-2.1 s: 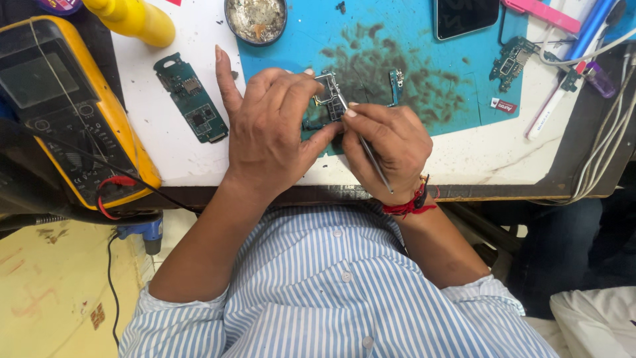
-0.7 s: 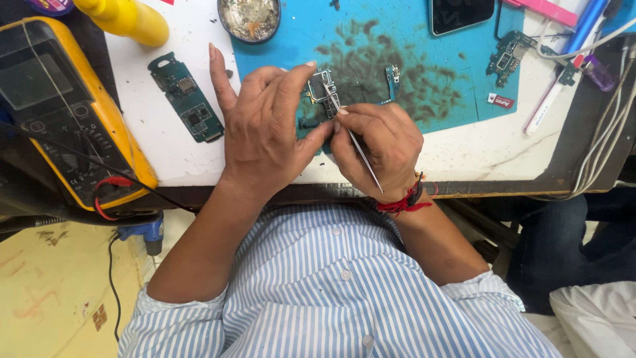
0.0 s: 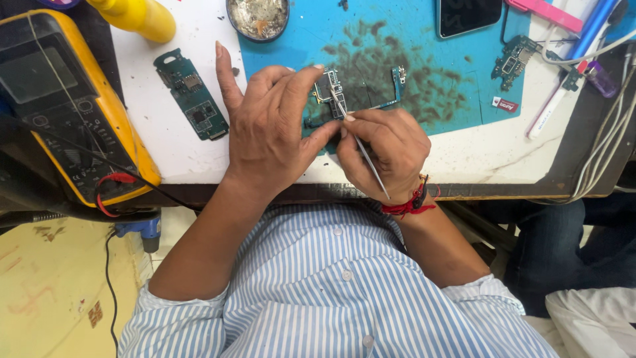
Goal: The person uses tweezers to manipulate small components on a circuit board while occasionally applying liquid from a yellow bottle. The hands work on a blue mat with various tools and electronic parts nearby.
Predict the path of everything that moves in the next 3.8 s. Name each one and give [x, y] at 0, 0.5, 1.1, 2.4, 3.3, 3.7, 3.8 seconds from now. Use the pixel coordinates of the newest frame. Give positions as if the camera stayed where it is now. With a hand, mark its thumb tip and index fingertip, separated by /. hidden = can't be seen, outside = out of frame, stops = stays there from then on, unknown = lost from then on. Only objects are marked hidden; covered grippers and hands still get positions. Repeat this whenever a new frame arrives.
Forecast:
metal tweezers: [360, 145] [357, 144] [359, 144] [373, 155] [372, 151] stops
yellow squeeze bottle: [136, 16] [136, 16] [136, 16] [136, 16] [272, 55] stops
left hand: [337, 127]/[315, 68] [336, 126]/[315, 67] [336, 126]/[315, 67] [179, 58]/[63, 21] [248, 63]/[262, 53] stops
right hand: [348, 132]/[349, 123] [345, 130]/[346, 120] [347, 131]/[349, 121] [357, 139]/[363, 138] [358, 138]/[362, 134] stops

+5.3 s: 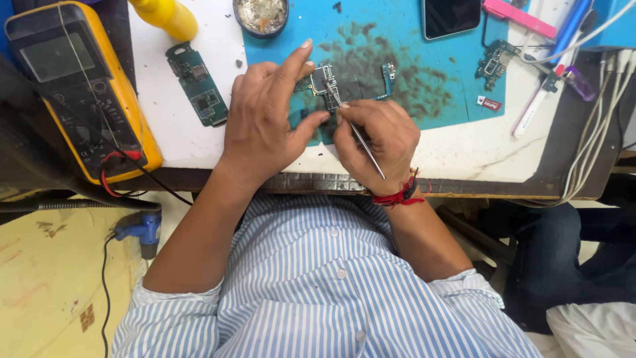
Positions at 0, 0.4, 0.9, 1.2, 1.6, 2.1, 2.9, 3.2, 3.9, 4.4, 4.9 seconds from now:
left hand: [325, 120]/[306, 43] [325, 121]/[307, 48] [325, 121]/[306, 51] [326, 121]/[307, 52] [326, 121]/[309, 56] [327, 122]/[310, 58] stops

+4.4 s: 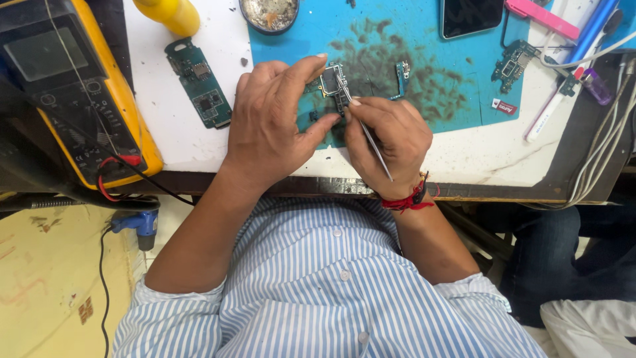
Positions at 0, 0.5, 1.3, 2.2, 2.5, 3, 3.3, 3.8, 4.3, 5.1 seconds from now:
metal tweezers: [366, 130] [369, 139] [369, 143] [371, 137] [364, 136] [358, 147] [370, 140] [389, 129] stops
U-shaped phone circuit board: [336, 89] [336, 90] [337, 90] [336, 88] [335, 87] [332, 92] [347, 90] [361, 73] [352, 77] [359, 77]
left hand: [335, 123]/[322, 59] [336, 123]/[321, 59] [336, 122]/[323, 58] [335, 120]/[322, 59] [335, 121]/[323, 59] [325, 123]/[322, 74] [334, 121]/[337, 85] [350, 104]/[354, 67] [341, 112]/[339, 64] [349, 112]/[347, 52]
right hand: [352, 118]/[356, 107] [355, 122]/[360, 115] [353, 127]/[360, 121] [355, 120]/[360, 115] [352, 124]/[353, 115] [342, 129]/[346, 118] [356, 132]/[368, 117] [375, 117]/[385, 105] [364, 123]/[372, 108] [374, 114]/[381, 106]

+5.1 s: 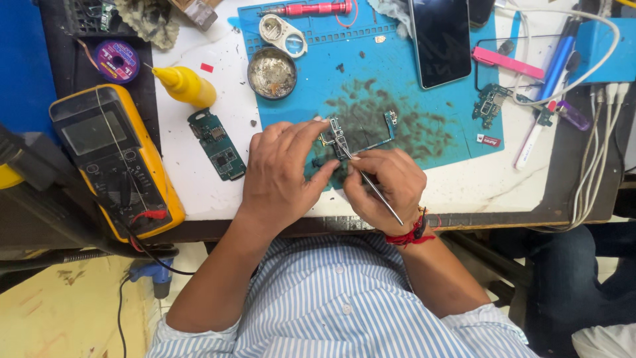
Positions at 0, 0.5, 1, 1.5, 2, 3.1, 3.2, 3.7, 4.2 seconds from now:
right hand: [353, 167]/[356, 161] [350, 163]/[354, 155] [349, 162]/[351, 153] [350, 162]/[352, 154] [354, 161]/[358, 155] [350, 162]/[354, 156] [350, 161]/[355, 156] [346, 160]/[348, 152] [343, 169]/[344, 156]

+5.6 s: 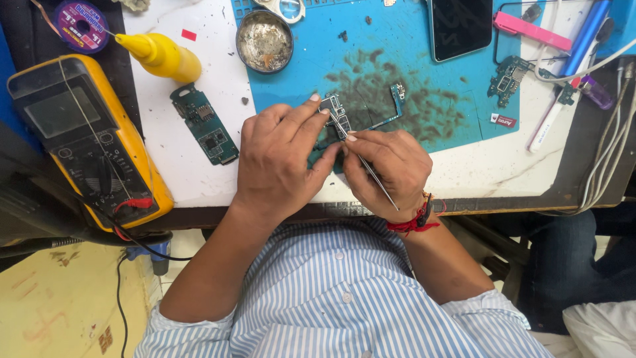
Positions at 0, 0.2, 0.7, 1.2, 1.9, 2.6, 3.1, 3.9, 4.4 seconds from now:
smartphone with white back: [461, 27] [461, 27] [461, 27] [461, 27] [461, 27] [461, 27] outside [566, 72] [516, 53]
U-shaped phone circuit board: [337, 115] [337, 116] [337, 116] [335, 116] [339, 118] [341, 119] stops
left hand: [333, 149]/[324, 111] [332, 150]/[321, 101] [333, 150]/[320, 101] [332, 149]/[320, 102] [335, 148]/[322, 103] [338, 149]/[331, 113] stops
right hand: [349, 150]/[351, 139] [349, 150]/[352, 140] [352, 146]/[354, 137] [350, 152]/[351, 142] [353, 147]/[353, 139] [475, 135]/[465, 116] outside outside/[570, 34] [539, 62]/[499, 45]

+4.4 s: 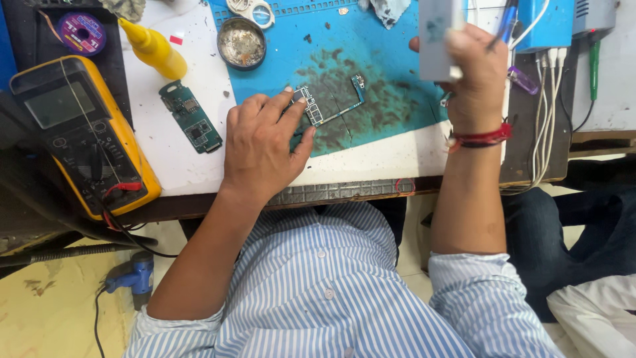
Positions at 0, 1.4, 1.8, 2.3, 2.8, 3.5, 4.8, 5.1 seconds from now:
smartphone with white back: [440, 38] [400, 35] stops
left hand: [309, 132]/[300, 101] [307, 129]/[288, 81] stops
right hand: [457, 42]/[431, 38] [329, 121]/[331, 104] [322, 123]/[323, 108] [323, 121]/[322, 107] [325, 119]/[325, 107] [319, 124]/[318, 112] [323, 125]/[322, 116] [328, 119]/[334, 101]

